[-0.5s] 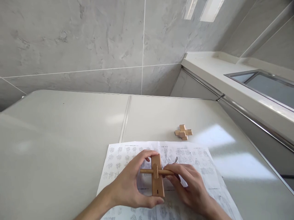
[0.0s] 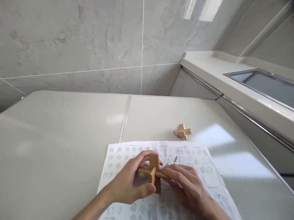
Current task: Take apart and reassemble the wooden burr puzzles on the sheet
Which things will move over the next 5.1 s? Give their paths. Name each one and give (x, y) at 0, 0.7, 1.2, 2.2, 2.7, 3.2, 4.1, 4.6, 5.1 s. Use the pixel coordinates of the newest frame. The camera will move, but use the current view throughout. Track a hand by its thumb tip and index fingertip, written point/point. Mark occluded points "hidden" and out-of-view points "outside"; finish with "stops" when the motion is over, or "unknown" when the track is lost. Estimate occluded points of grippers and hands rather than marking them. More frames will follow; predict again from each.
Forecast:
flat wooden piece with C-shaped notch, marked 1: (155, 170) (159, 164) (157, 165) (156, 173) (155, 171) (155, 173) (155, 175) (129, 152) (118, 151)
flat wooden piece with T-shaped notch, marked 3: (158, 174) (163, 168) (160, 168) (153, 168) (151, 166) (151, 167) (146, 170) (148, 170) (150, 171)
flat wooden piece with oval slot, marked 2: (152, 176) (158, 175) (156, 175) (156, 166) (158, 165) (157, 167) (155, 169) stops
left hand: (160, 192)/(162, 156) (158, 187)/(162, 174) (159, 187)/(156, 161) (163, 195)/(158, 154) (164, 190)/(156, 154) (160, 191)/(155, 154) (162, 197)/(156, 154) (136, 168)/(127, 137) (122, 162)/(120, 140)
right hand: (171, 176)/(160, 173) (167, 174)/(165, 169) (167, 175)/(164, 169) (167, 169)/(164, 170) (165, 166)/(164, 167) (166, 168)/(164, 169) (166, 172)/(159, 173) stops

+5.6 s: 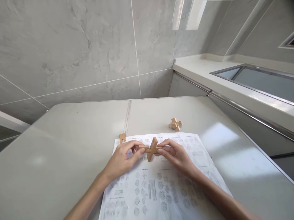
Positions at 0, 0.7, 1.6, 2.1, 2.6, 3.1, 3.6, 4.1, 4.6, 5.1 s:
flat wooden piece with T-shaped notch, marked 3: (148, 149) (147, 153) (107, 140) (111, 144) (114, 146) (114, 143) stops
flat wooden piece with oval slot, marked 2: (152, 149) (160, 158) (139, 146) (127, 144) (126, 145) (126, 146) (128, 139) stops
chunky wooden cross burr puzzle: (175, 125) (175, 125) (175, 125) (175, 125) (175, 125) (175, 125) (175, 125) (173, 125) (165, 136) (154, 147)
left hand: (143, 149)/(144, 150) (146, 147)/(144, 158) (106, 141)/(104, 142) (112, 145)/(109, 141) (115, 147)/(114, 143) (103, 133)/(103, 133) (105, 133)/(105, 134) (135, 141)/(139, 142) (157, 149)/(162, 144) (153, 145)/(158, 145)
right hand: (159, 150)/(160, 149) (161, 158)/(158, 154) (140, 142)/(144, 143) (129, 144)/(130, 137) (127, 141)/(128, 138) (130, 144)/(129, 137) (168, 130)/(167, 128) (171, 129)/(171, 123) (172, 131)/(172, 140) (159, 155)/(160, 157)

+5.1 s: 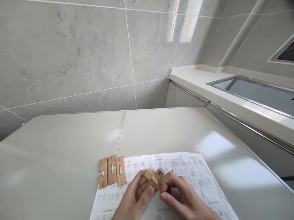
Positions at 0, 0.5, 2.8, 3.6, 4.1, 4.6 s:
chunky wooden cross burr puzzle: (154, 179) (151, 182) (152, 202) (148, 196) (153, 195) (141, 180)
square wooden puzzle bar: hidden hidden (152, 193) (151, 206) (157, 194) (160, 181)
left hand: (154, 184)/(160, 177) (151, 190)/(152, 177) outside/(151, 183) (161, 216)/(145, 177) unknown
right hand: (161, 196)/(162, 194) (156, 204)/(159, 203) outside/(162, 219) (152, 201)/(158, 204) (156, 202)/(149, 184) (162, 190)/(157, 168)

